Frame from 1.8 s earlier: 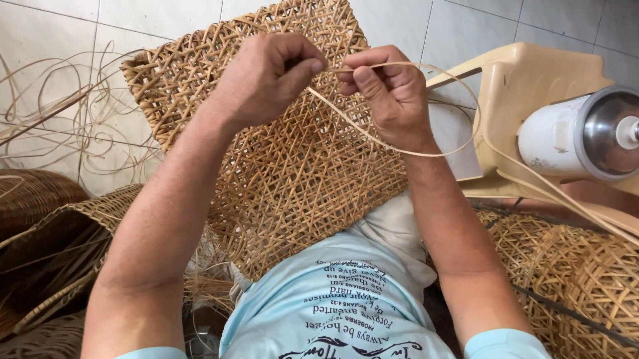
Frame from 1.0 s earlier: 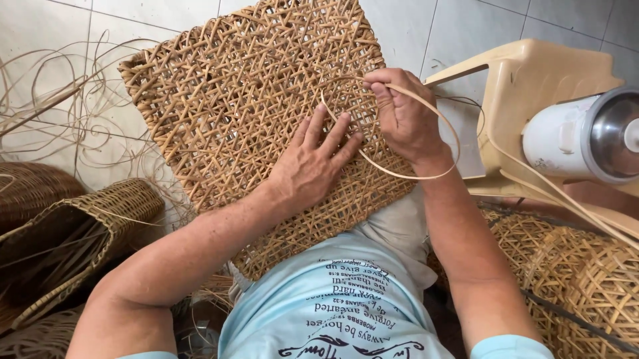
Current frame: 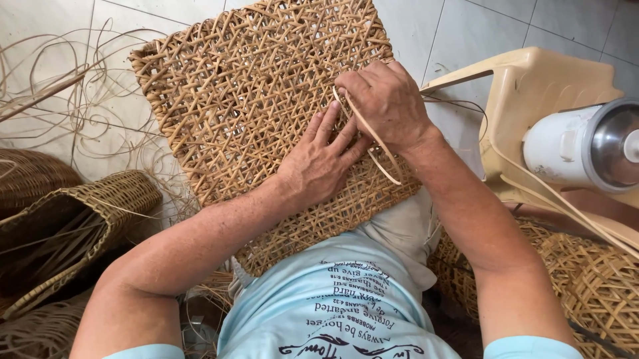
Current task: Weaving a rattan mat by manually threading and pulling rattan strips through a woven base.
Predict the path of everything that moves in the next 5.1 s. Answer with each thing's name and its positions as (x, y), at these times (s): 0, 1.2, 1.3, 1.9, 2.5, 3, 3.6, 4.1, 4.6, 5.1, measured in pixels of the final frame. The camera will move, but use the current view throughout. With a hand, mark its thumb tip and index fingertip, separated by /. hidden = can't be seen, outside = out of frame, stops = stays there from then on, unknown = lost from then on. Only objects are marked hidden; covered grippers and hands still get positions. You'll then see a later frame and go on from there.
long thin rattan strip: (395, 175) (424, 150) (423, 150) (420, 151) (411, 149) (401, 153) (404, 152) (424, 145) (410, 155) (390, 157)
right hand: (346, 81)/(345, 83) (364, 65)/(363, 72) (364, 65)/(363, 71) (362, 64)/(361, 70) (350, 61)/(353, 69) (341, 67)/(345, 73) (343, 68)/(340, 75) (360, 54)/(359, 65) (350, 61)/(349, 65) (338, 67)/(349, 68)

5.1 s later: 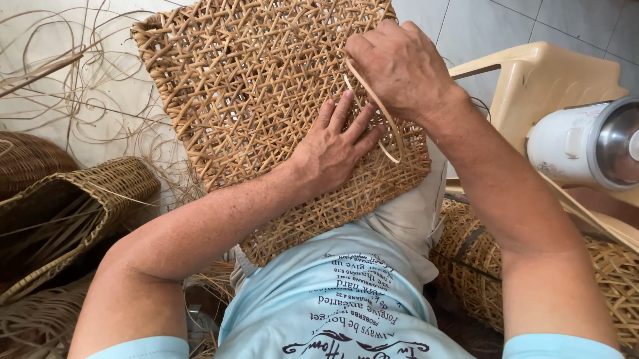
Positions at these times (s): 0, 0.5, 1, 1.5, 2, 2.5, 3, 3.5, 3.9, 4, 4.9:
long thin rattan strip: (397, 150) (399, 138) (410, 129) (394, 122) (395, 116) (437, 120) (433, 134) (408, 126) (355, 130) (366, 117) (441, 98)
left hand: (357, 161)/(381, 127) (358, 158)/(384, 120) (356, 149)/(383, 112) (355, 148)/(385, 111) (355, 149)/(386, 111) (355, 148)/(383, 111) (357, 152)/(380, 114) (358, 149)/(385, 113) (357, 146)/(385, 113) (359, 147)/(385, 114) (311, 91)/(320, 56)
right hand: (348, 56)/(359, 57) (346, 34)/(355, 30) (349, 36)/(357, 34) (353, 71)/(351, 39) (333, 39)/(339, 39) (356, 48)/(357, 61) (358, 59)/(356, 64) (344, 42)/(351, 44) (319, 64)/(333, 56) (320, 53)/(337, 54) (364, 48)/(358, 56)

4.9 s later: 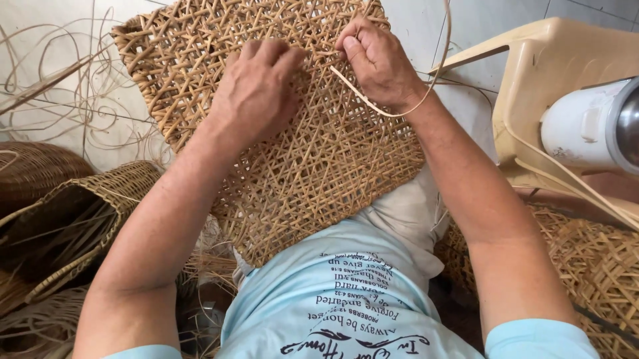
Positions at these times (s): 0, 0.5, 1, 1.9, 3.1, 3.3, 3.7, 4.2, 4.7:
long thin rattan strip: (429, 90) (481, 82) (502, 96) (394, 168) (442, 120) (437, 103) (448, 66) (436, 61) (441, 54)
left hand: (296, 90)/(303, 54) (306, 41)/(318, 27) (318, 47)/(321, 31) (321, 170)/(336, 119) (320, 173)/(337, 121) (320, 174)/(337, 121) (321, 168)/(340, 119) (302, 93)/(297, 63) (300, 76)/(304, 60)
right hand: (346, 43)/(341, 52) (367, 19)/(354, 24) (362, 24)/(348, 29) (339, 71)/(325, 64) (344, 55)/(333, 55) (341, 51)/(332, 54) (350, 50)/(339, 53) (348, 50)/(338, 53) (347, 46)/(337, 48)

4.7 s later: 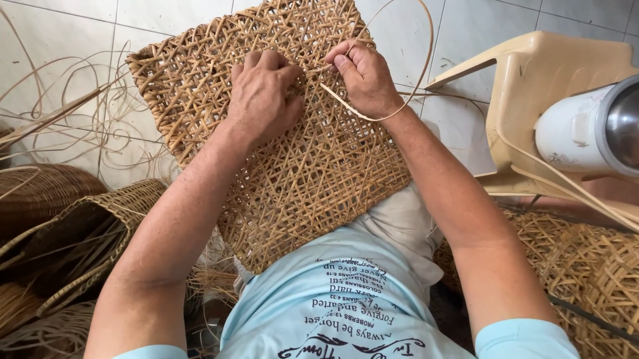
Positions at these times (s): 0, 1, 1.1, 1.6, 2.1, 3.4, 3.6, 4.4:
long thin rattan strip: (427, 65) (381, 98) (391, 79) (385, 101) (377, 118) (345, 114) (350, 115) (342, 99)
left hand: (295, 90)/(298, 75) (241, 35)/(245, 40) (272, 55)/(258, 50) (308, 65)/(291, 64) (233, 41)/(228, 46) (295, 71)/(290, 72) (284, 75)/(273, 72) (293, 17)/(298, 46)
right hand: (338, 61)/(328, 63) (334, 73)/(319, 69) (333, 83)/(318, 67) (317, 74)/(322, 69) (323, 75)/(327, 76) (316, 82)/(320, 73) (315, 83)/(317, 73) (324, 81)/(326, 79)

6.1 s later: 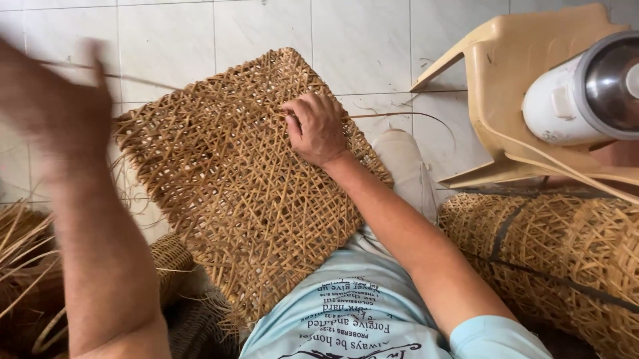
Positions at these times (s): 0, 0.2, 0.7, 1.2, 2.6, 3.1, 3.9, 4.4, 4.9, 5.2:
square woven rattan mat: (255, 179) (252, 170) (263, 159) (263, 157) (265, 154) (267, 154) (279, 127) (277, 127) stops
long thin rattan strip: hidden (147, 79) (243, 104) (237, 103) (243, 108) (243, 104) (274, 109) (279, 113) stops
right hand: (292, 112)/(289, 106) (297, 104)/(292, 84) (274, 111)/(307, 46) (288, 92)/(317, 41) (360, 87)/(354, 87) (339, 92)/(357, 115) (417, 139)/(415, 142) (412, 137)/(408, 141) (407, 131)/(402, 137) (405, 130)/(402, 134)

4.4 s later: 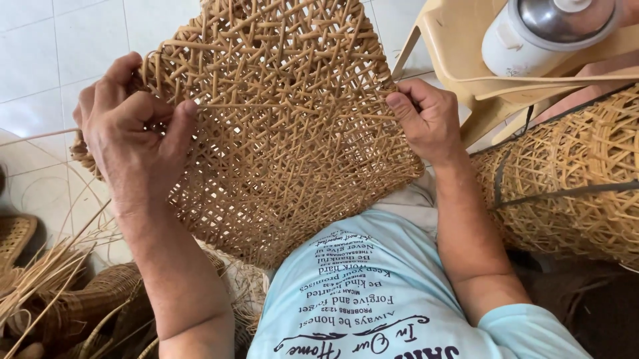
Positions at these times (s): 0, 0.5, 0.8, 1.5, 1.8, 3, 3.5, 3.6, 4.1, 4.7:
square woven rattan mat: (265, 122) (261, 123) (261, 123) (261, 124) (259, 119) (293, 156) (286, 158) stops
long thin rattan strip: (245, 106) (246, 105) (251, 105) (242, 102) (235, 98) (198, 121) (189, 137) (187, 141) (175, 161) (324, 138)
left hand: (191, 105)/(174, 120) (191, 102)/(175, 121) (196, 104)/(178, 121) (191, 102)/(173, 118) (196, 100)/(173, 109) (116, 144)/(108, 151) unknown
right hand: (388, 99)/(387, 105) (382, 94)/(382, 102) (381, 94)/(381, 99) (381, 93)/(387, 106) (388, 82)/(385, 81) (346, 79)/(340, 51) (226, 93)/(209, 80) (199, 121)/(176, 97) (238, 123)/(218, 119) (238, 89)/(231, 85)

